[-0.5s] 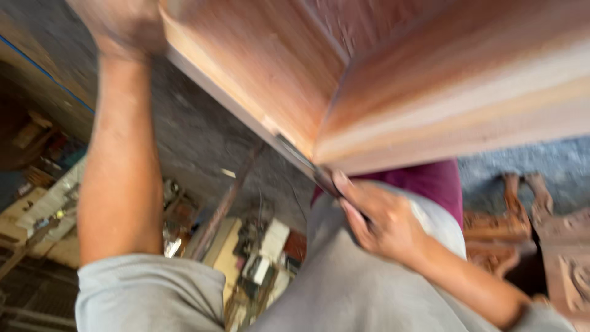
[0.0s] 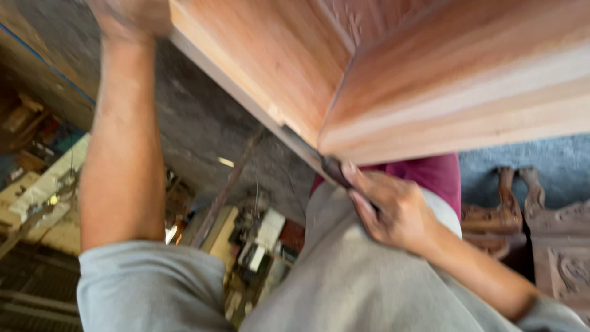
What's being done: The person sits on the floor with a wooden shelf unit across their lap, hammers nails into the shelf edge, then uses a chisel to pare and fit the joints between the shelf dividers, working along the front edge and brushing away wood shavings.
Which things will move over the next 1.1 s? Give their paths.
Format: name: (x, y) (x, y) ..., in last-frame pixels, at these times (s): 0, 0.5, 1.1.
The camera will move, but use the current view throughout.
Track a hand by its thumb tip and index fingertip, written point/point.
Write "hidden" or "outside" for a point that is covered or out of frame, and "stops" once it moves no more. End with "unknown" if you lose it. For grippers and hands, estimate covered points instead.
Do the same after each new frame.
chisel with dark wooden handle: (328, 164) (320, 168) (346, 147)
right hand: (351, 191)/(345, 160) (347, 189)/(347, 190) (368, 184)/(371, 147)

